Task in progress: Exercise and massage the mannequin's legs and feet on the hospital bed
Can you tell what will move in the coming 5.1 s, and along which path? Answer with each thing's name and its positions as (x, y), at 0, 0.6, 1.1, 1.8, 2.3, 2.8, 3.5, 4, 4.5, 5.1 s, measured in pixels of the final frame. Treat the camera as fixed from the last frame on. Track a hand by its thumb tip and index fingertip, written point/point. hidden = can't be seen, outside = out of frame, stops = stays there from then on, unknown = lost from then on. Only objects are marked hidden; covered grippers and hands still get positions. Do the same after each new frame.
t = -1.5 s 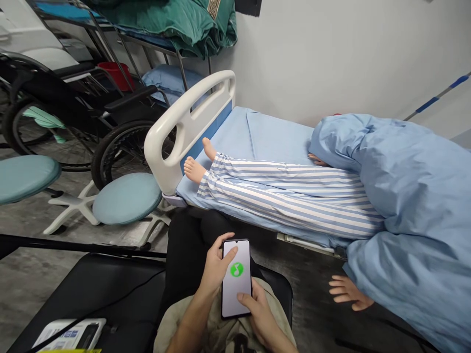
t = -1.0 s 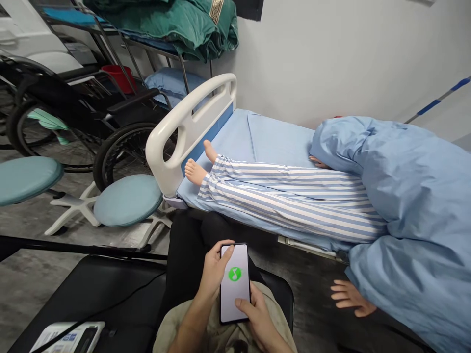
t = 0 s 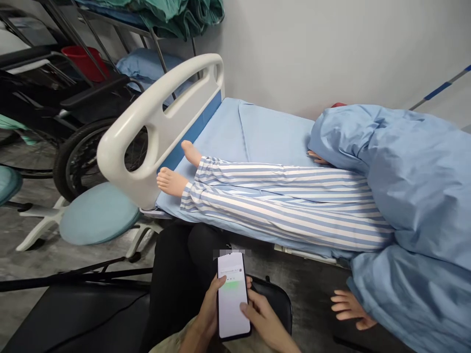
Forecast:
black smartphone: (233, 295) (236, 278) (234, 289) (234, 296) (232, 299) (232, 300) (234, 303) (236, 308) (236, 305) (232, 301)
left hand: (227, 275)/(236, 270) (226, 254)/(238, 253) (227, 261)/(240, 265) (224, 266)/(243, 272) (223, 270)/(237, 271) stops
right hand: (242, 306)/(238, 303) (243, 277)/(247, 240) (240, 269)/(241, 251) (251, 264)/(243, 267) (237, 292)/(242, 265) (243, 290)/(241, 268) (242, 278)/(245, 253) (231, 269)/(237, 254) (240, 264)/(239, 252) (243, 316)/(246, 267)

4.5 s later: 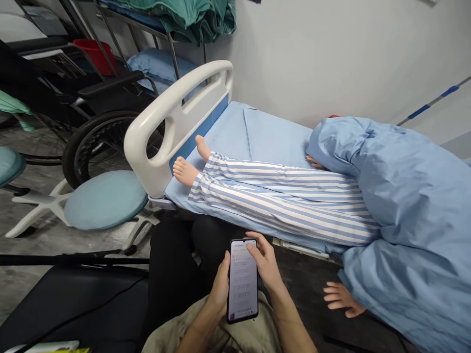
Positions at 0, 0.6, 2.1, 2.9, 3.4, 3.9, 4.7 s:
left hand: (232, 252)/(248, 253) (228, 249)/(246, 250) (229, 248)/(241, 248) (235, 252)/(245, 253) (237, 263)/(240, 259) (235, 260)/(239, 253) (233, 260)/(239, 253)
right hand: (248, 243)/(246, 235) (251, 285)/(252, 248) (254, 306)/(253, 255) (252, 277)/(254, 247) (254, 278)/(253, 250) (250, 278)/(249, 252) (247, 287)/(250, 254)

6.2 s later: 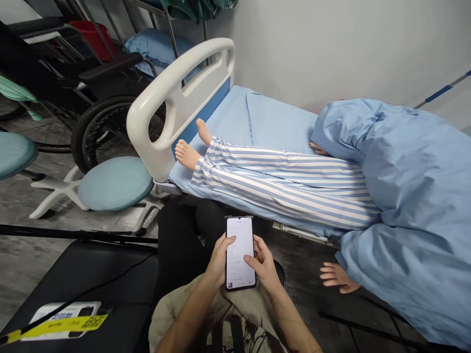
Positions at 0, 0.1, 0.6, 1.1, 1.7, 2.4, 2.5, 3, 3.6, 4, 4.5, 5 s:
left hand: (237, 237)/(240, 233) (236, 238)/(240, 233) (236, 238)/(239, 233) (236, 238)/(240, 232) (235, 237)/(239, 233) (234, 238)/(239, 233) (234, 238)/(239, 233) (231, 243)/(245, 237) (239, 252)/(241, 242) (238, 251)/(240, 241) (238, 245)/(244, 238) (237, 245)/(242, 237)
right hand: (246, 256)/(248, 236) (245, 261)/(249, 235) (242, 273)/(251, 232) (246, 257)/(250, 234) (243, 262)/(250, 233) (244, 261)/(250, 233) (245, 259)/(250, 233) (256, 253)/(253, 233) (258, 256)/(253, 235) (256, 256)/(252, 235) (242, 265)/(249, 237) (241, 259)/(247, 236)

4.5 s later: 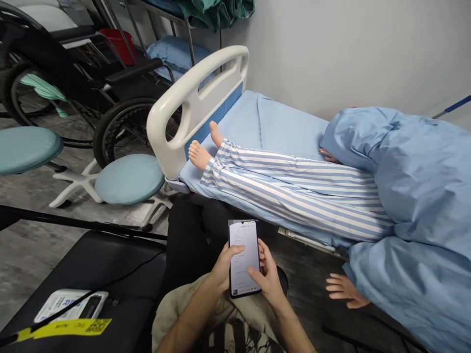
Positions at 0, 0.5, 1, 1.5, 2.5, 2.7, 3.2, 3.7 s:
right hand: (249, 267)/(255, 239) (247, 261)/(254, 239) (251, 259)/(253, 239) (246, 265)/(253, 239) (247, 258)/(251, 238) (246, 258)/(251, 238) (251, 255)/(249, 239) (257, 252)/(252, 240)

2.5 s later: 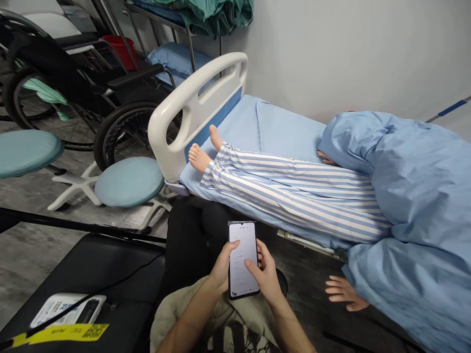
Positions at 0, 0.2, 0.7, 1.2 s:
right hand: (246, 259)/(251, 240) (246, 260)/(250, 240) (250, 257)/(249, 241) (256, 254)/(251, 242)

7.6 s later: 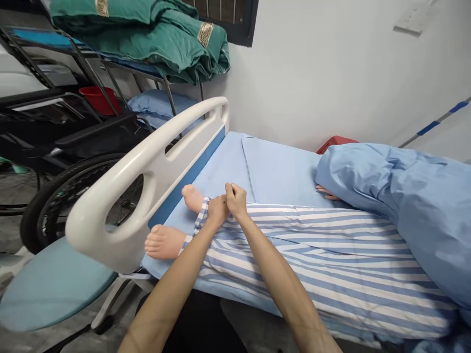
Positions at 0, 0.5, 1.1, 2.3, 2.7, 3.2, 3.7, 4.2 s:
left hand: (228, 199)/(228, 203) (245, 190)/(246, 199) (280, 190)/(277, 200) (327, 197)/(325, 204) (328, 201)/(326, 208) (242, 192)/(240, 203) (233, 197)/(233, 201) (251, 192)/(252, 199)
right hand: (228, 185)/(232, 198) (254, 188)/(254, 199) (288, 187)/(288, 198) (342, 193)/(341, 205) (362, 199)/(360, 209) (352, 202)/(348, 207) (242, 196)/(243, 204) (266, 188)/(269, 200)

